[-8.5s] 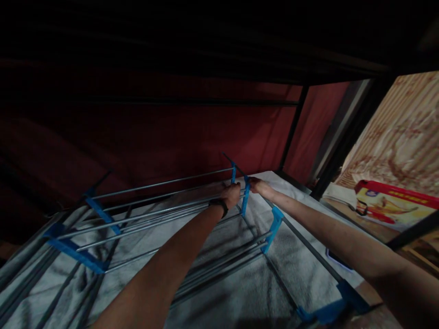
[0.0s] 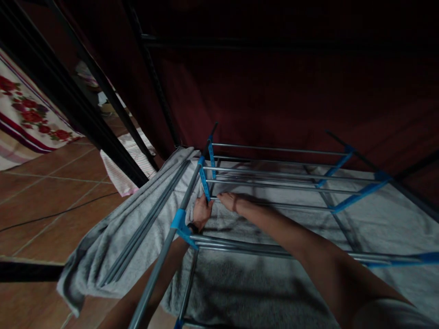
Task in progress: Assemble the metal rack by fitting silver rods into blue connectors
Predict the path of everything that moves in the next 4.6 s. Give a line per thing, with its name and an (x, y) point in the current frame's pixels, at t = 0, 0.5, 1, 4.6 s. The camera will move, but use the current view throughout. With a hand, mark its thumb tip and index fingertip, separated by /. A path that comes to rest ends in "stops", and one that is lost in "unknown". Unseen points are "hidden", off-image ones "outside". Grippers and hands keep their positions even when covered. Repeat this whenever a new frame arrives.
right hand: (224, 202)/(218, 201) (223, 201)/(220, 203) (224, 201)/(221, 204) (232, 202)/(233, 203)

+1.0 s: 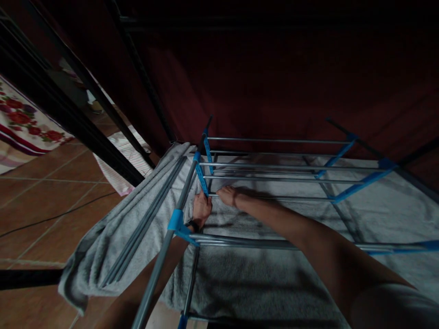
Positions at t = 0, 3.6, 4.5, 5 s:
right hand: (222, 197)/(219, 199) (230, 197)/(232, 198) (233, 199)/(235, 200) (237, 201)/(239, 201)

